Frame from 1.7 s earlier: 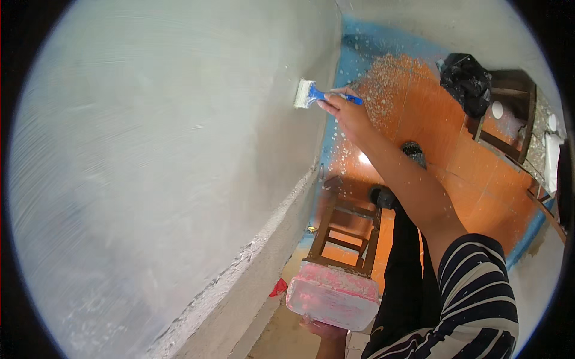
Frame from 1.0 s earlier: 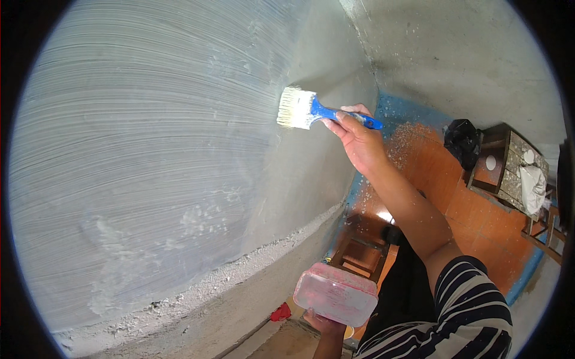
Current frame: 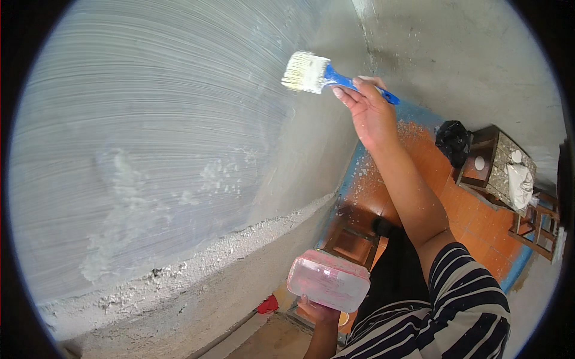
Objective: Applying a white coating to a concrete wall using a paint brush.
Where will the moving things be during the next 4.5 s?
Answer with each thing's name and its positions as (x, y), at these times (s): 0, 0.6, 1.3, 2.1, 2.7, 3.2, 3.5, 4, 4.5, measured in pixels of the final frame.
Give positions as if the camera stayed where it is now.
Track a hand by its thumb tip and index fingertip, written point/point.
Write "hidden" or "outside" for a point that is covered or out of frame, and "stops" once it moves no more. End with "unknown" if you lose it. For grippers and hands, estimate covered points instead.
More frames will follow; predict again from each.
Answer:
paint brush with blue handle: (331, 76) (418, 173) hidden (431, 293) (306, 333) (297, 346) (279, 348) (307, 355) outside
pink rectangular paint tub: (328, 282) (330, 274) (462, 209) (417, 256) (322, 306) (300, 322) (304, 324) (314, 331) (351, 329)
left hand: (303, 295)/(309, 270) (298, 288)/(312, 264) (431, 240)/(430, 197) (391, 277)/(364, 244) (305, 315)/(286, 292) (286, 328)/(270, 312) (296, 331)/(276, 313) (301, 339)/(283, 320) (335, 344)/(311, 321)
right hand: (358, 85)/(363, 84) (445, 177)/(444, 175) unknown

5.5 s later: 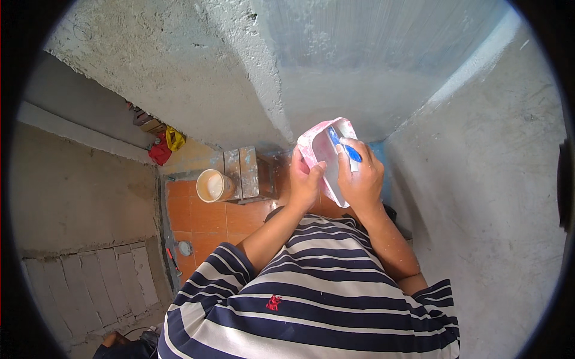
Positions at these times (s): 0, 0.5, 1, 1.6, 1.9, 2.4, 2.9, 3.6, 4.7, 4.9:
paint brush with blue handle: (340, 143) (279, 130) (231, 132) (196, 141) (199, 133) (202, 129) (220, 123) (284, 122) (363, 143) (350, 153)
pink rectangular paint tub: (328, 161) (275, 152) (230, 150) (215, 141) (216, 137) (217, 132) (232, 134) (290, 117) (359, 123) (348, 125)
left hand: (320, 163)/(310, 143) (257, 149)/(258, 132) (213, 145)/(219, 127) (199, 128)/(210, 120) (200, 116)/(215, 115) (203, 113)/(216, 107) (219, 114)/(232, 108) (274, 95)/(286, 88) (341, 97)/(351, 93) (330, 101)/(340, 97)
right hand: (343, 152)/(347, 144) (286, 139)/(289, 131) (238, 136)/(243, 128) (205, 151)/(199, 146) (210, 157)/(199, 148) (214, 153)/(201, 141) (227, 146)/(220, 138) (299, 156)/(286, 142) (374, 177)/(367, 168) (363, 181)/(355, 174)

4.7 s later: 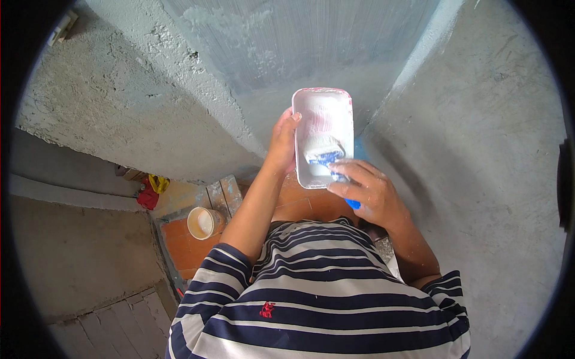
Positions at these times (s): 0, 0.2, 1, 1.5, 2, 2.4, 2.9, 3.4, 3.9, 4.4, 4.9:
paint brush with blue handle: (328, 161) (317, 174) (236, 181) (215, 185) (215, 176) (215, 169) (213, 170) (210, 187) (206, 190) (204, 157) (207, 158)
pink rectangular paint tub: (323, 137) (313, 142) (249, 154) (234, 164) (232, 171) (232, 173) (232, 176) (230, 173) (227, 175) (219, 167) (218, 167)
left hand: (298, 117)/(308, 109) (288, 123)/(299, 115) (230, 138)/(241, 125) (218, 148)/(232, 134) (214, 152)/(229, 138) unknown
right hand: (347, 192)/(336, 186) (336, 198)/(326, 195) (256, 210)/(233, 198) (226, 211)/(210, 202) (224, 208)/(209, 196) (222, 205)/(207, 193) (222, 207)/(207, 195) (221, 215)/(207, 203) (214, 218)/(204, 209) (215, 164)/(218, 157) (217, 167)/(219, 161)

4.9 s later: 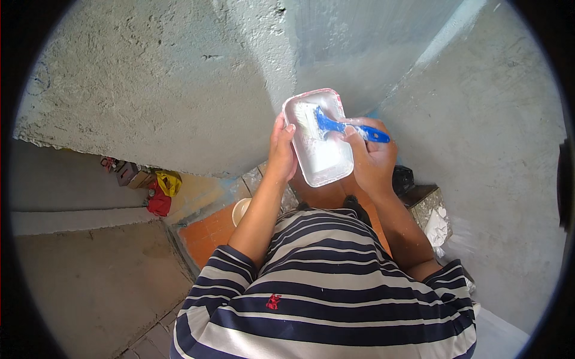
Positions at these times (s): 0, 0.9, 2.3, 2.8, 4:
paint brush with blue handle: (328, 124) (417, 122) (457, 112) (458, 114) (447, 133)
pink rectangular paint tub: (318, 137) (392, 111) (435, 119) (431, 120) (421, 140)
left hand: (293, 126)/(296, 108) (377, 107)/(366, 90) (429, 115)/(415, 99) (419, 106)/(414, 95) (410, 128)/(410, 128)
right hand: (346, 133)/(346, 126) (422, 141)/(426, 133) (459, 130)/(464, 123) (463, 131)/(468, 127) (466, 137)/(462, 135)

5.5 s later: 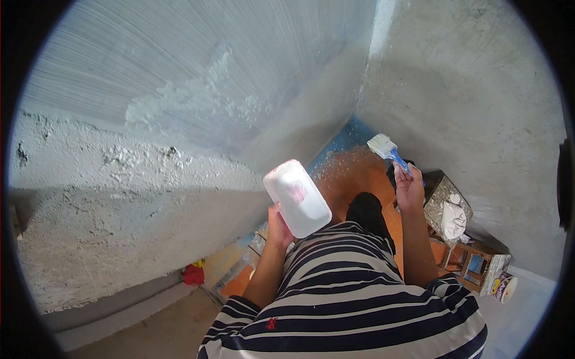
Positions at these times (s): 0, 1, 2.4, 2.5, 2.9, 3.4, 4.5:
paint brush with blue handle: (393, 154) (387, 48) hidden hidden hidden (384, 9) outside
pink rectangular paint tub: (297, 198) (322, 156) (335, 127) (333, 128) (335, 146) stops
left hand: (278, 203)/(292, 192) (308, 163)/(314, 152) (315, 107)/(319, 96) (316, 108)/(319, 97) (324, 154)/(326, 141) (329, 154)/(334, 144) (325, 154)/(330, 143)
right hand: (412, 165)/(410, 165) (394, 47)/(396, 48) unknown

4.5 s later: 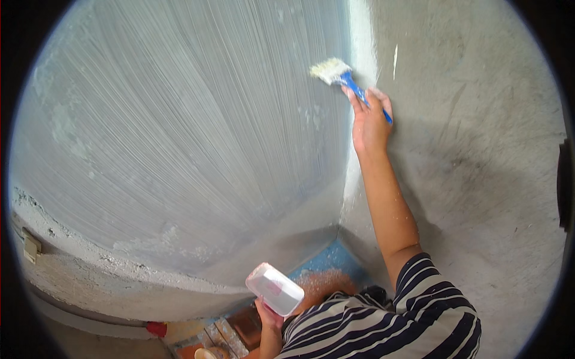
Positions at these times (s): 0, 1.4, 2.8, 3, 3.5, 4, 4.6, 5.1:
paint brush with blue handle: (346, 80) (340, 191) outside outside (329, 181) (327, 201) outside outside
pink rectangular paint tub: (275, 290) (280, 298) (245, 307) (240, 310) (233, 321) (237, 325) (235, 313) (232, 313)
left hand: (259, 295)/(270, 286) (265, 305)/(274, 295) (232, 308)/(242, 294) (226, 316)/(237, 303) (220, 328)/(230, 316) (223, 331)/(232, 320) (220, 321)/(232, 309) (218, 319)/(228, 306)
right hand: (369, 92)/(370, 91) (352, 196)/(352, 194) outside outside (341, 191)/(342, 187) (337, 201)/(338, 199) outside (313, 5)/(322, 1)

